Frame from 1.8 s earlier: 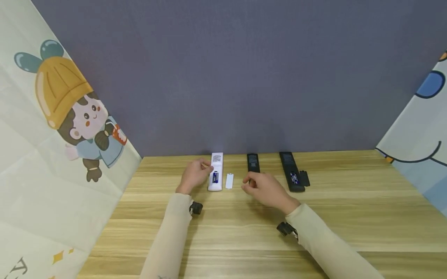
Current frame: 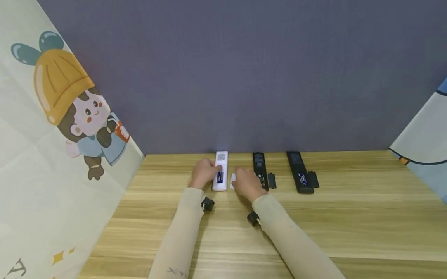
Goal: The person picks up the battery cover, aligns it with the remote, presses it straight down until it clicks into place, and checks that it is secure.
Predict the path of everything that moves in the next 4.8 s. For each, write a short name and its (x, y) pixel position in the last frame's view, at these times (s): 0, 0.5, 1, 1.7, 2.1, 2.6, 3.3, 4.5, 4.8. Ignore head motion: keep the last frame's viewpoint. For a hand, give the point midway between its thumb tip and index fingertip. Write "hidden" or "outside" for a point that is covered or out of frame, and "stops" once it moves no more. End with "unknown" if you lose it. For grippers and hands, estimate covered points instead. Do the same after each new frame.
white remote control: (221, 170) (221, 171) (221, 170) (223, 169) (222, 169) (222, 169) (224, 167) (226, 163) (226, 162)
white battery cover: (233, 181) (233, 181) (233, 181) (232, 181) (233, 180) (233, 175) (228, 174) stops
right hand: (236, 180) (235, 180) (235, 178) (235, 176) (235, 172) (237, 168) (230, 167) stops

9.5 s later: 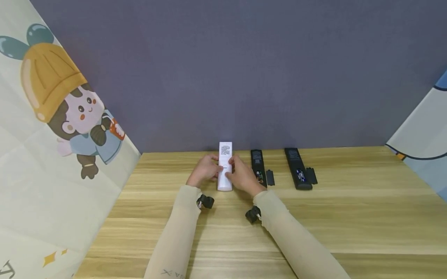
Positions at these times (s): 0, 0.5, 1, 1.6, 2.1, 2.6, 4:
right hand: (229, 168) (228, 169) (228, 170) (227, 171) (227, 171) (226, 171) (252, 158)

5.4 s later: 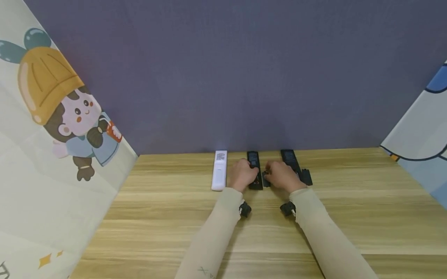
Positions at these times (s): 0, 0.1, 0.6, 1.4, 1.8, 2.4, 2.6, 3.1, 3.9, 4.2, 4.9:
black battery cover: (266, 180) (267, 180) (266, 179) (267, 181) (266, 181) (266, 180) (267, 178) (266, 173) (262, 169) (261, 169) (259, 171)
left hand: (256, 169) (257, 170) (256, 169) (256, 167) (255, 167) (254, 164) (254, 164) (253, 163) (253, 156) stops
right hand: (267, 173) (267, 174) (267, 174) (266, 175) (266, 174) (267, 172) (268, 171) (269, 165) (265, 161) (264, 161) (262, 164)

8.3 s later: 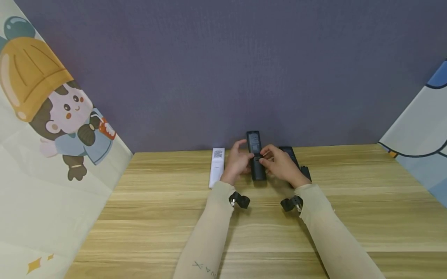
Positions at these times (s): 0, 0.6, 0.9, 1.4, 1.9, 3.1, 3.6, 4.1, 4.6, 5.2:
short black remote control: (256, 155) (256, 155) (256, 154) (256, 155) (255, 158) (253, 165) stops
black battery cover: (258, 167) (257, 167) (257, 167) (257, 168) (257, 170) (254, 176) stops
left hand: (253, 147) (259, 154) (259, 155) (259, 156) (258, 160) (255, 166) (254, 166) stops
right hand: (262, 157) (262, 154) (262, 155) (262, 156) (260, 159) (258, 166) stops

